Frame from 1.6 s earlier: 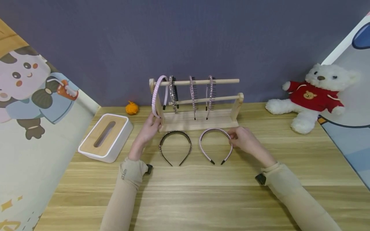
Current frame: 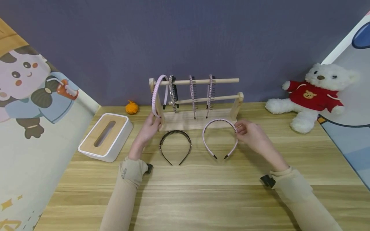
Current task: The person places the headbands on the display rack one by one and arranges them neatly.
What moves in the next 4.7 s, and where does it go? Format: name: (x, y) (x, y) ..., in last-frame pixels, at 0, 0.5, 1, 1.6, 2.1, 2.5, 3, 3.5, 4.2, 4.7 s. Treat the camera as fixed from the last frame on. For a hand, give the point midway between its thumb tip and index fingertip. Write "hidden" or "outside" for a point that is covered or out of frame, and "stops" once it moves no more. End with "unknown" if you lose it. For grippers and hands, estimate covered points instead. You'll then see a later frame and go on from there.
pink toothed headband: (220, 137) (223, 135) (226, 130) (233, 121) (237, 116) (240, 112) (244, 106) (248, 101) (249, 96) (248, 89)
right hand: (238, 132) (241, 129) (245, 125) (252, 118) (255, 114) (258, 113) (262, 112) (266, 108) (266, 104) (263, 98)

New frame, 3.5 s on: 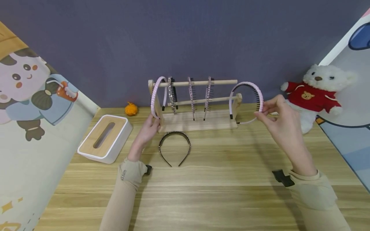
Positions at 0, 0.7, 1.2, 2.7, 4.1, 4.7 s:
pink toothed headband: (246, 102) (247, 97) (246, 90) (224, 84) (219, 92) (218, 93)
right hand: (264, 109) (265, 105) (261, 99) (235, 93) (230, 101) (221, 121)

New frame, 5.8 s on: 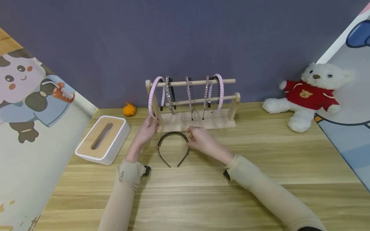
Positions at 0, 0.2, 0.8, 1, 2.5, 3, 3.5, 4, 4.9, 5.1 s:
black rhinestone headband: (173, 148) (173, 148) (173, 148) (173, 148) (178, 148) (181, 147) (186, 149) (197, 145) (225, 130) (229, 128)
right hand: (187, 139) (186, 139) (185, 143) (186, 143) (190, 138) (194, 138) (199, 138) (213, 137) (246, 131) (252, 132)

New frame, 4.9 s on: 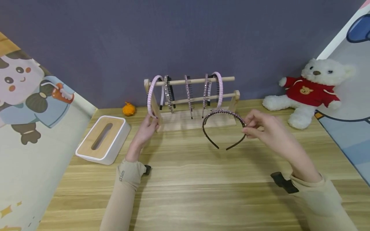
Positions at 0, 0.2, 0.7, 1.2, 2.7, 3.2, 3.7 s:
black rhinestone headband: (224, 128) (229, 126) (247, 114) (254, 99) (235, 77) (228, 79) (226, 85)
right hand: (246, 129) (252, 130) (271, 124) (275, 111) (247, 86) (238, 89) (234, 93)

